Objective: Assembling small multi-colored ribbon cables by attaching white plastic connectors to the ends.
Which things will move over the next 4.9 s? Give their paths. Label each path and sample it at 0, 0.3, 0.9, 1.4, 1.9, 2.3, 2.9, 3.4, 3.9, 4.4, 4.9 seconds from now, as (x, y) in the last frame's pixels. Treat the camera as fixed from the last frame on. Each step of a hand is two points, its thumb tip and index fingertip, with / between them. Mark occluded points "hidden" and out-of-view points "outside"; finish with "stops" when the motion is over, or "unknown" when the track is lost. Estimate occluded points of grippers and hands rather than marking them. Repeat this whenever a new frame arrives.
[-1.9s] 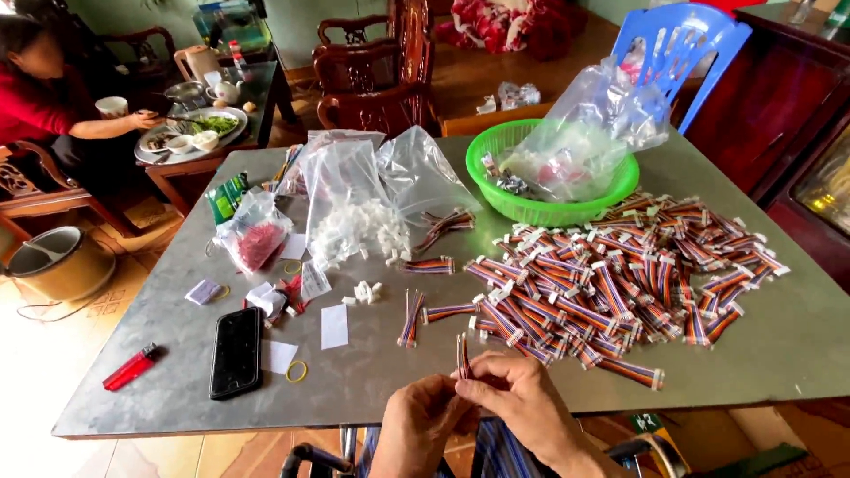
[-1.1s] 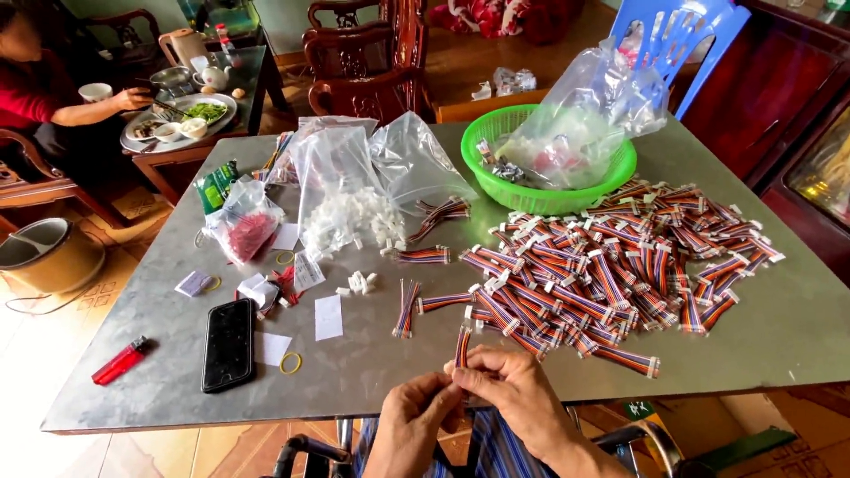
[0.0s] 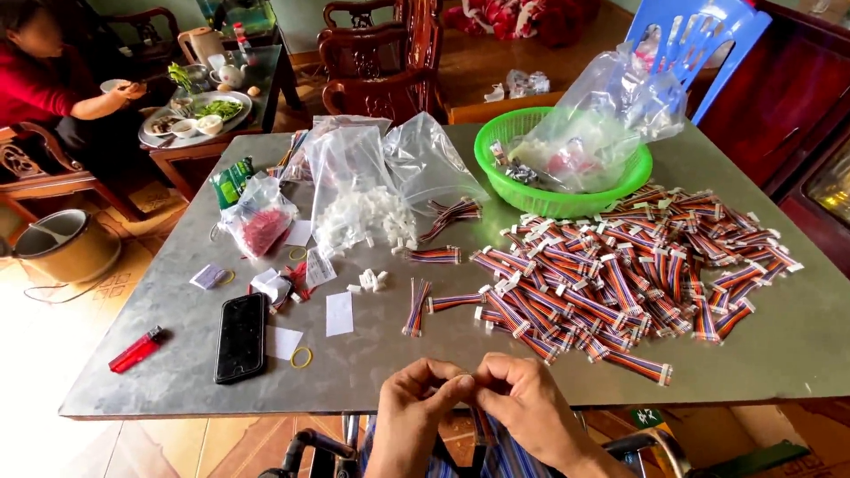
multi-colored ribbon cable: (479, 414) (480, 416) (476, 405) (474, 361) (476, 357) (470, 366) (473, 371) stops
small white plastic connector: hidden hidden hidden hidden hidden (450, 350) (457, 362) (461, 374) stops
left hand: (470, 378)/(463, 382) (471, 380)/(465, 385) (470, 373)/(461, 382) (404, 318)/(397, 297) (365, 302)/(368, 298) (446, 354)/(452, 346) (452, 360)/(461, 355) (455, 370)/(463, 366) stops
right hand: (462, 388)/(478, 404) (463, 389)/(480, 406) (466, 385)/(486, 402) (470, 364)/(474, 381) (473, 361)/(477, 377) (472, 368)/(471, 382) (473, 371)/(477, 387) (473, 375)/(477, 399) (473, 378)/(485, 393) (473, 372)/(476, 391) (472, 371)/(473, 385)

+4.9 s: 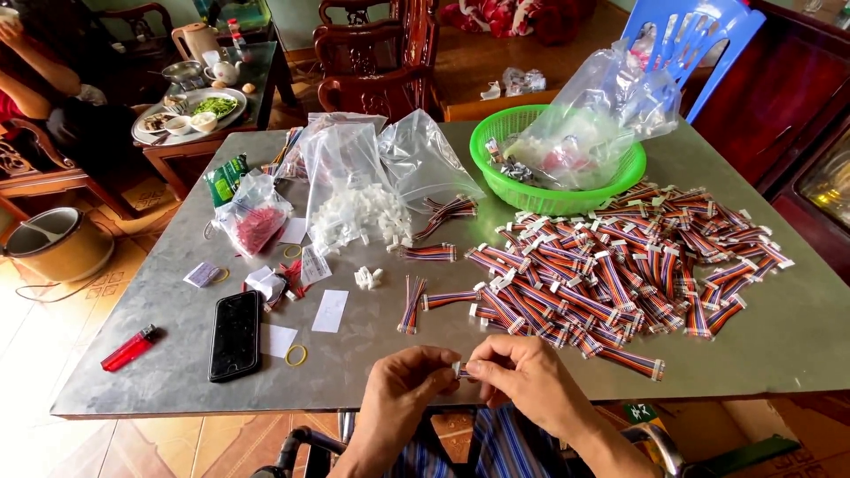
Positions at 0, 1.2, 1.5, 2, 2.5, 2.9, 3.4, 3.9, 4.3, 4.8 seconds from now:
multi-colored ribbon cable: (469, 372) (468, 375) (462, 371) (460, 377) (461, 370) (472, 356) (495, 312) (487, 294) stops
multi-colored ribbon cable: (450, 299) (450, 299) (450, 299) (450, 299) (450, 299) (450, 299) (451, 292) (442, 313) (464, 324) (475, 341)
left hand: (452, 370)/(459, 361) (452, 371)/(459, 364) (444, 362)/(455, 356) (452, 364)/(456, 380) (451, 360)/(456, 376) (453, 346)/(455, 351) (429, 298)/(440, 285) (415, 323)/(426, 304) (465, 350)/(448, 313) (474, 372)/(453, 324)
right hand: (467, 368)/(468, 382) (463, 374)/(467, 387) (462, 369)/(464, 384) (457, 370)/(457, 386) (455, 371)/(458, 391) (468, 355)/(473, 371) (501, 322)/(500, 296) (506, 309)/(496, 289) (472, 337)/(465, 347) (464, 366)/(458, 362)

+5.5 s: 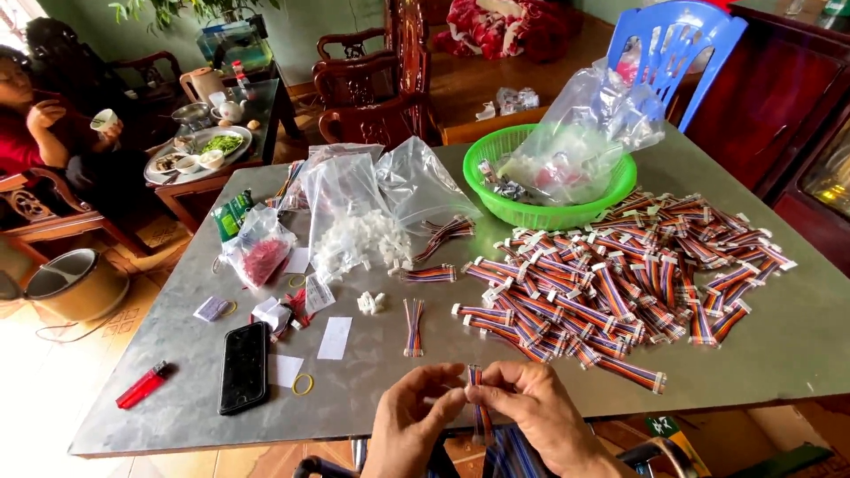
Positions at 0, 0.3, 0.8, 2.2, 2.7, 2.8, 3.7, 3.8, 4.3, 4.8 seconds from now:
multi-colored ribbon cable: (477, 402) (475, 424) (467, 403) (483, 373) (462, 387) (461, 388) (463, 394) stops
small white plastic connector: hidden hidden hidden hidden (443, 385) (443, 387) (449, 391) stops
left hand: (463, 389)/(464, 374) (470, 392)/(463, 397) (460, 387)/(457, 401) (422, 357)/(426, 355) (435, 381)/(448, 366) (436, 381)/(447, 363) (443, 385)/(454, 380) (445, 386)/(454, 382) (447, 401)/(458, 388) (448, 397)/(455, 384)
right hand: (467, 388)/(467, 400) (463, 404)/(454, 410) (464, 402)/(476, 417) (476, 378)/(477, 389) (464, 390)/(454, 400) (462, 393)/(452, 403) (465, 396)/(472, 414) stops

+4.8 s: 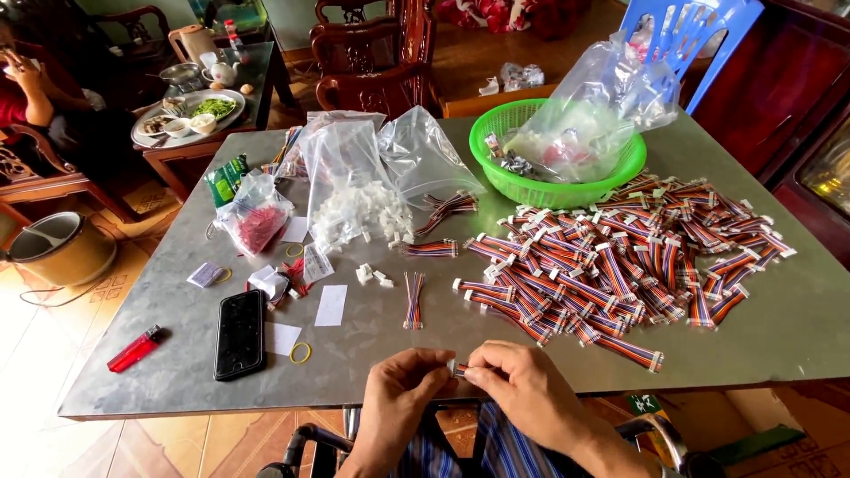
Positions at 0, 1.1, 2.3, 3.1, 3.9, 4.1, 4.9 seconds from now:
multi-colored ribbon cable: (413, 301) (413, 301) (413, 301) (413, 301) (415, 304) (411, 292) (478, 345)
left hand: (447, 369)/(454, 357) (448, 364)/(454, 355) (449, 353)/(456, 368) (444, 350)/(449, 369) (410, 321)/(402, 324) (408, 321)/(408, 324) (476, 380)/(475, 385)
right hand: (466, 371)/(474, 388) (460, 376)/(468, 385) (457, 366)/(456, 377) (452, 367)/(459, 390) (484, 344)/(483, 316) (481, 333)/(481, 321) (474, 369)/(467, 369)

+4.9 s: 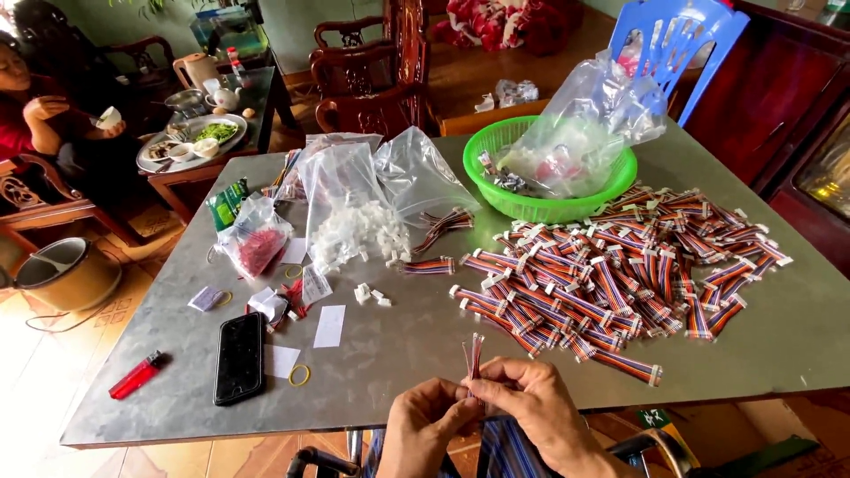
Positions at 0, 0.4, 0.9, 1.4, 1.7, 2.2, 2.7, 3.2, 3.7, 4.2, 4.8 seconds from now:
multi-colored ribbon cable: (474, 362) (478, 365) (478, 372) (481, 368) (487, 374) (475, 419) (480, 415) (481, 417) (488, 422) (478, 396) (472, 363)
left hand: (474, 398)/(473, 404) (474, 400)/(476, 405) (470, 409)/(477, 407) (467, 404)/(474, 408) (472, 408)/(473, 410) (470, 390)/(465, 395) (475, 385)/(469, 391) (478, 386)/(470, 391) (478, 388)/(473, 393) (470, 376)/(468, 388) (415, 338)/(410, 309)
right hand: (470, 388)/(464, 388) (469, 388)/(463, 388) (467, 389)/(461, 386) (470, 384)/(461, 386) (479, 373)/(476, 376) (458, 401)/(465, 418) (464, 393)/(466, 410) (468, 395)/(478, 414) (475, 401)/(490, 416) (470, 391)/(489, 410) (470, 366)/(471, 381)

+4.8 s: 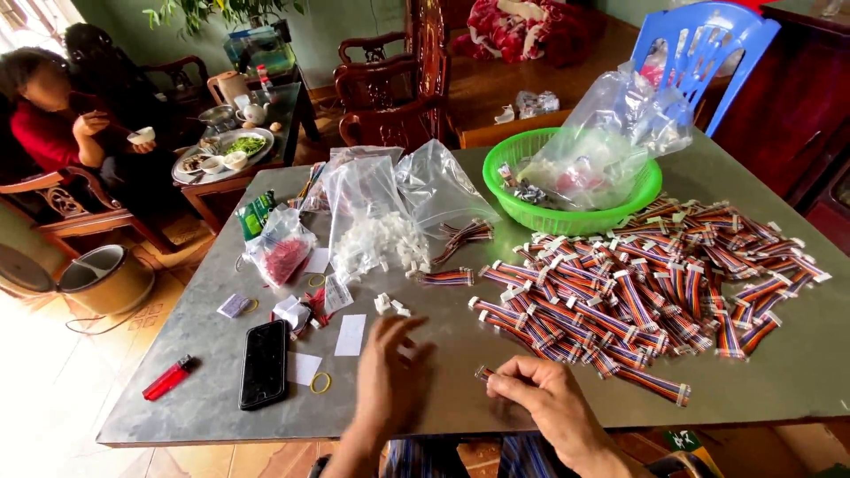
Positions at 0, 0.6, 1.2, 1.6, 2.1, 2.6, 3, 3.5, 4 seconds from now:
multi-colored ribbon cable: (491, 378) (496, 382) (489, 391) (490, 396) (493, 404) (497, 408) (491, 402) (489, 397) (494, 403)
small white plastic connector: hidden hidden (474, 385) (477, 392) (481, 400) (485, 403) (481, 399) stops
left hand: (435, 351)/(430, 322) (444, 364)/(443, 361) (469, 383)/(479, 376) (471, 386)/(483, 379) (475, 394)/(487, 388) (480, 406)/(490, 393) (475, 399)/(486, 390) stops
right hand: (490, 381)/(490, 397) (496, 382)/(499, 402) (493, 392)/(488, 404) (492, 395)/(490, 407) (493, 401)/(506, 424) (496, 406)/(503, 426) (491, 401)/(497, 419) (488, 400)/(492, 415) (488, 407)/(503, 425)

